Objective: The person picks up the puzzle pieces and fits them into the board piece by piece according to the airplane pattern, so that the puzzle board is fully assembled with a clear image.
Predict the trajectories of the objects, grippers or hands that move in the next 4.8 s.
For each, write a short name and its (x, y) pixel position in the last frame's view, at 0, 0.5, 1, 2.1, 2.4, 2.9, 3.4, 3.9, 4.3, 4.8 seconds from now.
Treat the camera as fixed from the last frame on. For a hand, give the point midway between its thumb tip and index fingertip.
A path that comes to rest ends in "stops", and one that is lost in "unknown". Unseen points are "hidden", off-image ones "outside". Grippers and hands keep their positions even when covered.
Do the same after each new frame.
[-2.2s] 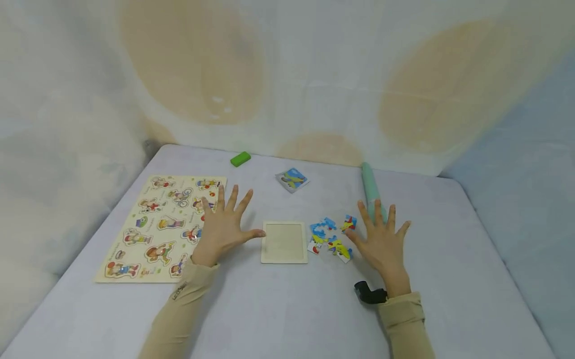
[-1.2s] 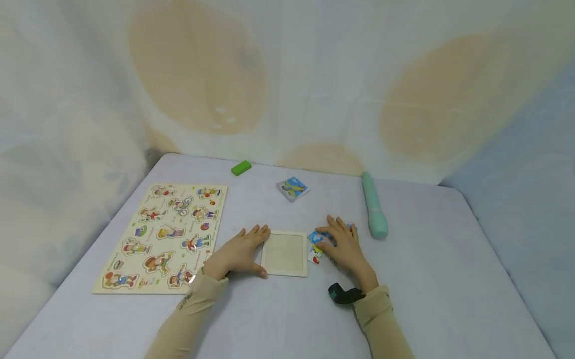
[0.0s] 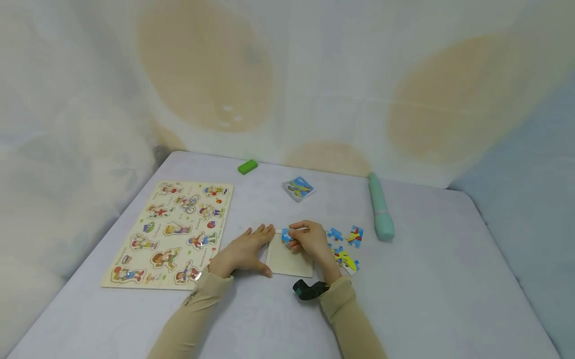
blue sky edge puzzle piece: (335, 234) (335, 234) hidden (329, 225) (307, 227) (288, 238) stops
right hand: (291, 229) (282, 233) (308, 217) (329, 227) (311, 225) (295, 233) (294, 235) (293, 237) (313, 222) (354, 228)

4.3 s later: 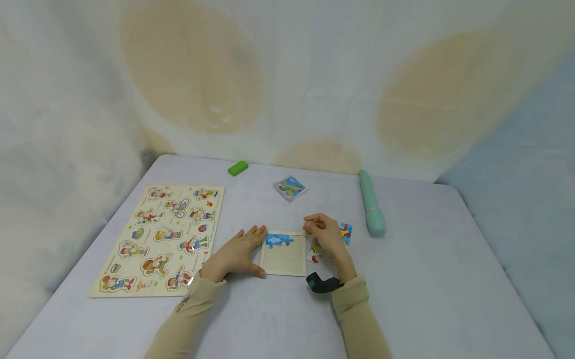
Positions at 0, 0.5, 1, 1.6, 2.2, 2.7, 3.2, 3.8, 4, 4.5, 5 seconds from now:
airplane tail corner puzzle piece: (346, 229) (347, 227) (348, 226) (326, 228) (297, 238) stops
blue and yellow edge puzzle piece: (345, 238) (345, 238) (345, 238) (345, 238) (345, 238) (345, 238) (345, 238) (342, 237) (342, 234) (341, 234) (319, 235)
right hand: (306, 222) (346, 225) (344, 226) (326, 218) (294, 235) (295, 237) (311, 223) (343, 234) (341, 236) (341, 235) (318, 233)

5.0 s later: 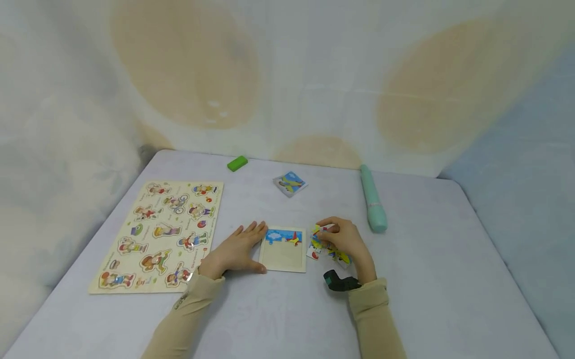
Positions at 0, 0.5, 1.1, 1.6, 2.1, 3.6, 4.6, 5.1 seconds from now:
blue and yellow edge puzzle piece: (319, 231) (293, 244) stops
airplane cockpit puzzle piece: (316, 243) hidden hidden hidden (318, 241) (272, 246) stops
right hand: (319, 229) (294, 243) (295, 241) (308, 232) (322, 244) (278, 249) (281, 247) (320, 243)

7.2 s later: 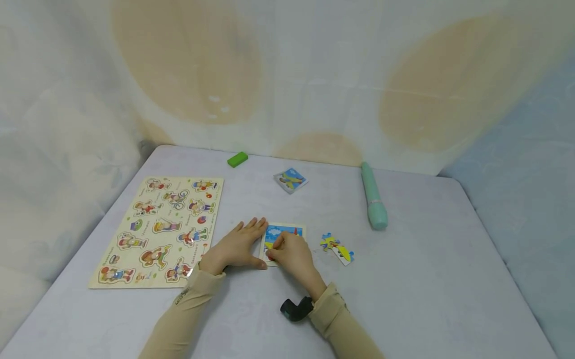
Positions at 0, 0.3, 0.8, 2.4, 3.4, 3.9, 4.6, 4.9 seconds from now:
airplane fuselage puzzle piece: (329, 241) (329, 241) (329, 240) (286, 244) stops
yellow and red wing puzzle piece: (340, 250) (340, 250) (340, 250) (340, 250) (340, 250) (340, 250) (337, 246) (329, 232)
right hand: (271, 251) (283, 239) (330, 235) (288, 237) (305, 223) (342, 232) (335, 242) (328, 231)

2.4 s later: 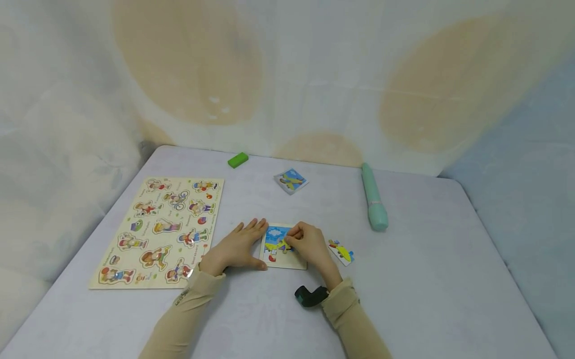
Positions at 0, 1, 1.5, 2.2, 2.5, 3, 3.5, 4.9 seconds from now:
yellow and red wing puzzle piece: (338, 249) (338, 249) (338, 249) (337, 247) (329, 233) (305, 236) (282, 254) (283, 257)
right hand: (288, 238) (305, 224) (342, 233) (336, 243) (328, 232) (310, 233) (287, 249) (343, 245)

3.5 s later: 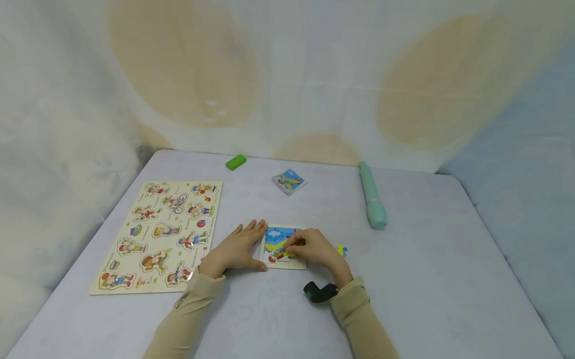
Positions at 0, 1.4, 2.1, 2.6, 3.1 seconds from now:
yellow wingtip corner puzzle piece: (341, 250) (339, 252) (335, 232) (304, 248) (296, 254)
right hand: (287, 250) (343, 244) (334, 231) (309, 240) (300, 246)

